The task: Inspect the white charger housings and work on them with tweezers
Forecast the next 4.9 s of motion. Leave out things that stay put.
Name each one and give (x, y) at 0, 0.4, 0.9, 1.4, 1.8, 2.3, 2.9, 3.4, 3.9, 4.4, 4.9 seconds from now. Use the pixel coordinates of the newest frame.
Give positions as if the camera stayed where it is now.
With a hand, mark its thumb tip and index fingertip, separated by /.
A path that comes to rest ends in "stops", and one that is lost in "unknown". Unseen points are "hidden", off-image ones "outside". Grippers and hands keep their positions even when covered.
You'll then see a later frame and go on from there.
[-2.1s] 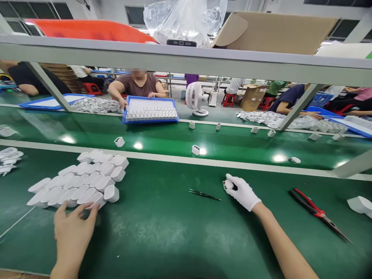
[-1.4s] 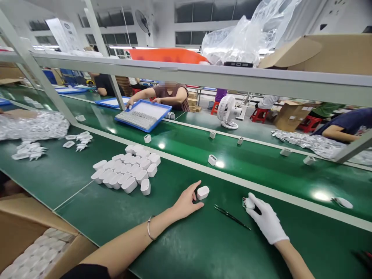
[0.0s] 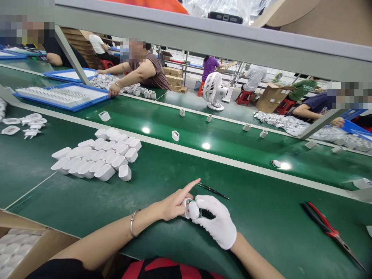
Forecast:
white charger housing: (188, 208) (189, 206) (192, 208) (195, 197) (198, 193) (197, 193) (201, 192) (187, 191) (195, 199) (195, 189) (197, 163)
circuit board with white cap: (194, 209) (191, 209) (193, 208) (199, 203) (200, 199) (197, 198) (193, 195) (187, 193) (189, 201) (187, 191) hidden
black tweezers: (214, 191) (214, 191) (214, 191) (214, 191) (214, 191) (214, 191) (207, 187) (214, 185) (204, 197) (215, 198) (212, 199)
left hand: (184, 210)/(199, 179) (184, 210)/(199, 179) (186, 219)/(197, 177) (190, 206)/(197, 193) (190, 201)/(201, 184) (190, 203)/(202, 189) (193, 205)/(202, 189) (183, 200)/(198, 186) (184, 207)/(203, 199) (182, 198)/(199, 184) (168, 187)/(175, 161)
right hand: (195, 217)/(194, 208) (191, 215)/(191, 219) (194, 214)/(194, 217) (205, 211)/(198, 201) (206, 207)/(204, 192) (201, 205)/(196, 194) (208, 195)/(208, 182) (222, 192)/(215, 184) (215, 206)/(202, 201) (222, 200)/(216, 200) (202, 166)/(203, 159)

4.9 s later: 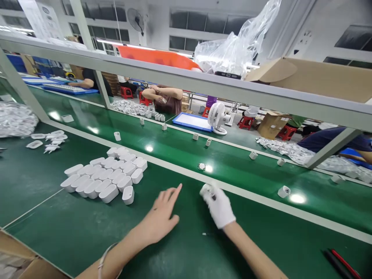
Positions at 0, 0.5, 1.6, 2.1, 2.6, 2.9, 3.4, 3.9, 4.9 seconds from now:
white charger housing: (206, 191) (219, 164) stops
black tweezers: (218, 233) (214, 233) (214, 233) (214, 233) (214, 233) (214, 233) (214, 233) (217, 247) (209, 215)
white charger housing: (128, 195) (150, 194) (196, 205) (197, 210) (196, 213) (202, 220) (203, 220) (194, 207) (198, 215)
circuit board with white cap: (202, 166) (202, 166) (227, 193) (215, 204) (209, 208) (220, 212) (224, 214) (199, 205) (202, 210)
left hand: (172, 214)/(181, 185) (151, 198)/(152, 197) (197, 215)/(201, 191) (198, 220)/(205, 197) (197, 221)/(207, 202) (202, 232)/(211, 210) (204, 233)/(213, 212) (192, 220)/(201, 195) (199, 226)/(204, 204)
right hand: (208, 192)/(208, 184) (203, 167)/(206, 154) (216, 200)/(221, 197) (209, 225)/(210, 211) (204, 223)/(203, 209) (206, 224)/(204, 200) (206, 223)/(202, 205) (222, 235)/(216, 218) (219, 218)/(212, 219)

